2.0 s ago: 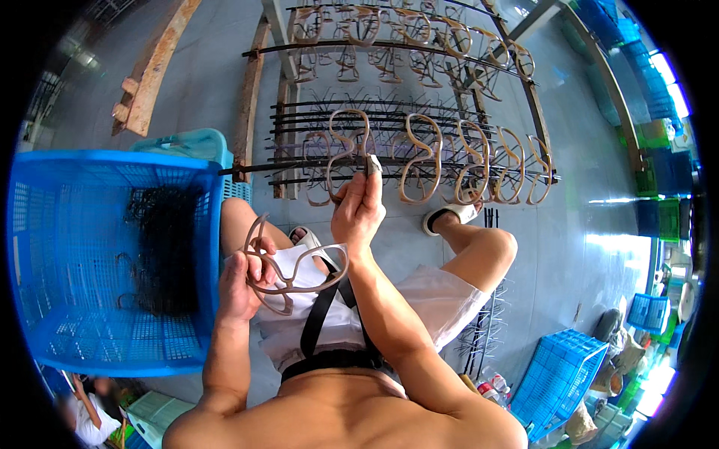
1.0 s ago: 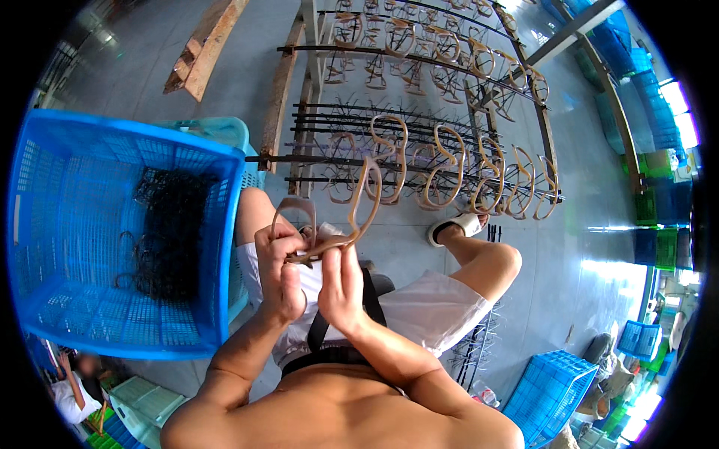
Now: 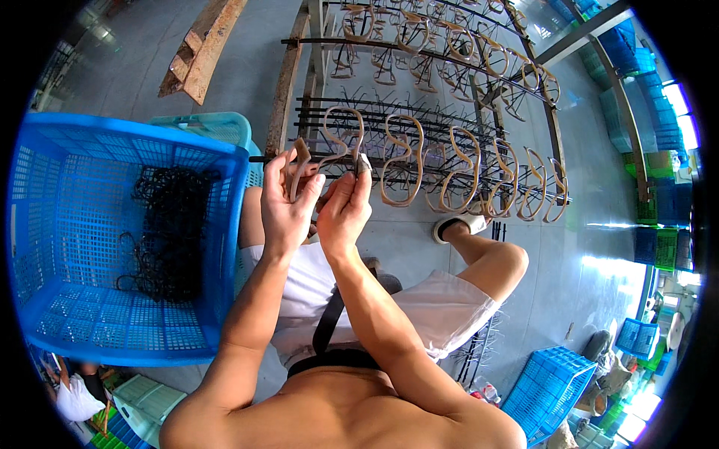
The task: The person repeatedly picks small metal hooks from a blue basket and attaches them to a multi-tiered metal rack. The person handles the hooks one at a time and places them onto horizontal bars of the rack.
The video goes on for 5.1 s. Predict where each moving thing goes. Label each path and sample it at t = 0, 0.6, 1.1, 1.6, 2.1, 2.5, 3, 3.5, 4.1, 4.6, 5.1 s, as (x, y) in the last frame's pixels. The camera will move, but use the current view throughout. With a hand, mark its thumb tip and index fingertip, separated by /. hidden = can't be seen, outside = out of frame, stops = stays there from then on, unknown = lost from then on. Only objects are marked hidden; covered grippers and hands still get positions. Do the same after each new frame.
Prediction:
tan eyeglass frame: (402, 159) (402, 159) (402, 159) (402, 159) (402, 159) (384, 163) outside outside outside hidden hidden
tan eyeglass frame: (342, 153) (331, 150) (328, 150) (335, 154) (335, 154) (302, 161) outside outside outside hidden hidden
tan eyeglass frame: (298, 168) (279, 172) (283, 169) (304, 176) (272, 158) (246, 171) outside outside hidden hidden (363, 238)
black metal bar with prongs: (429, 168) (429, 168) (429, 168) (429, 168) (441, 171) (425, 170) (490, 0) outside stops
left hand: (317, 178)/(296, 154) (303, 167)/(296, 148) (306, 171)/(300, 153) (312, 164)/(308, 149) (272, 165)/(258, 141) (247, 176)/(225, 159) outside outside unknown
right hand: (346, 175)/(351, 163) (333, 175)/(345, 150) (333, 176)/(345, 151) (342, 196)/(350, 179) (556, 225)/(565, 216) (568, 198)/(571, 188) (636, 147)/(636, 135) (599, 54)/(599, 51) unknown

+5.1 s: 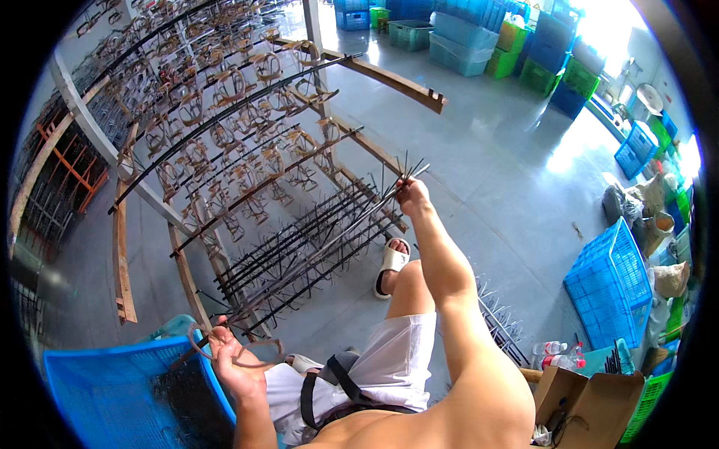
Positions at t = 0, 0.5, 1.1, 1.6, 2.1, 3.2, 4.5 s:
tan eyeglass frame: (234, 346) (228, 320) (242, 359) (423, 153) (392, 179) (390, 182) (384, 191)
black metal bar with prongs: (320, 253) (306, 259) (318, 261) stops
left hand: (230, 346)/(222, 326) (236, 317)/(228, 309) (225, 363)/(247, 358) (214, 399)/(193, 401) (182, 396)/(179, 401) (179, 398)/(177, 398) (168, 393)/(158, 392)
right hand: (407, 175)/(404, 176) (403, 208)/(406, 208) (263, 356)/(256, 351) (443, 170)/(437, 166) (413, 182)/(405, 180) (408, 184)/(401, 184) (398, 193)/(395, 187)

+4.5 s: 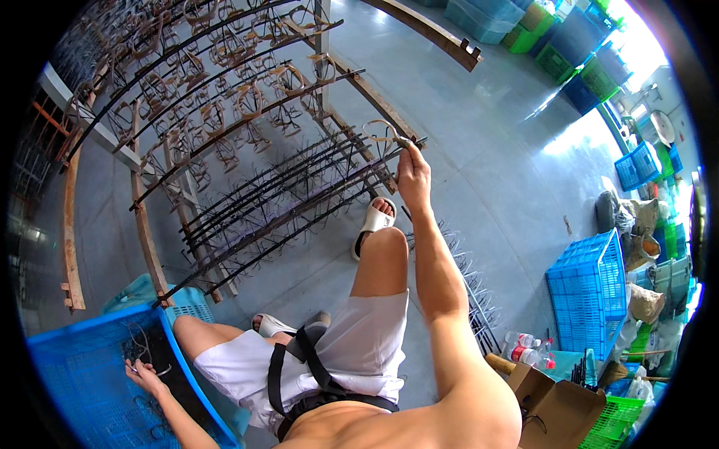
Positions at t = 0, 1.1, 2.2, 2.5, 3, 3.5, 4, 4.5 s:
tan eyeglass frame: (140, 350) (239, 275) (357, 159) (357, 159) (354, 159) (354, 159) (345, 164) (353, 156)
tan eyeglass frame: (147, 361) (254, 328) (281, 297) (282, 295) (283, 298) (277, 300) (281, 302) (270, 289)
left hand: (134, 361)/(125, 359) (235, 296)/(245, 283) (271, 306)/(271, 296) (269, 304)/(271, 293) (269, 304)/(273, 292) (264, 306)/(266, 296) (270, 307)/(272, 297) (265, 298)/(268, 287)
right hand: (403, 152)/(400, 143) (276, 299)/(266, 274) (379, 161)/(372, 157) (379, 160)/(372, 160) (377, 162)/(370, 159) (377, 160)/(370, 160) (368, 172)/(363, 166) (372, 169)/(379, 156)

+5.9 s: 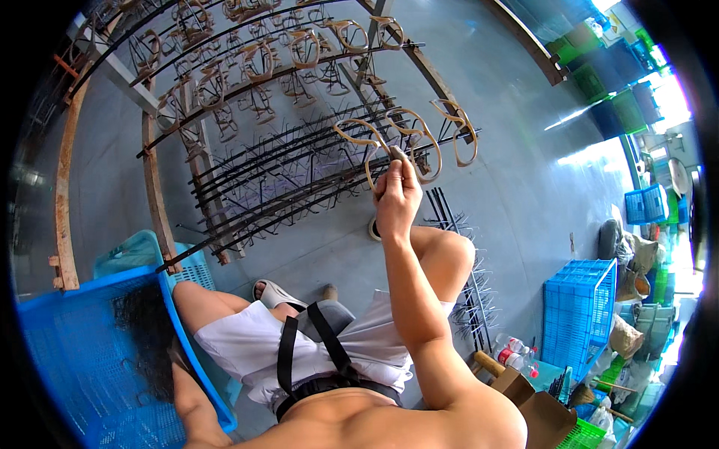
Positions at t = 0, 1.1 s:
left hand: (176, 337)/(167, 341) (134, 339)/(129, 333)

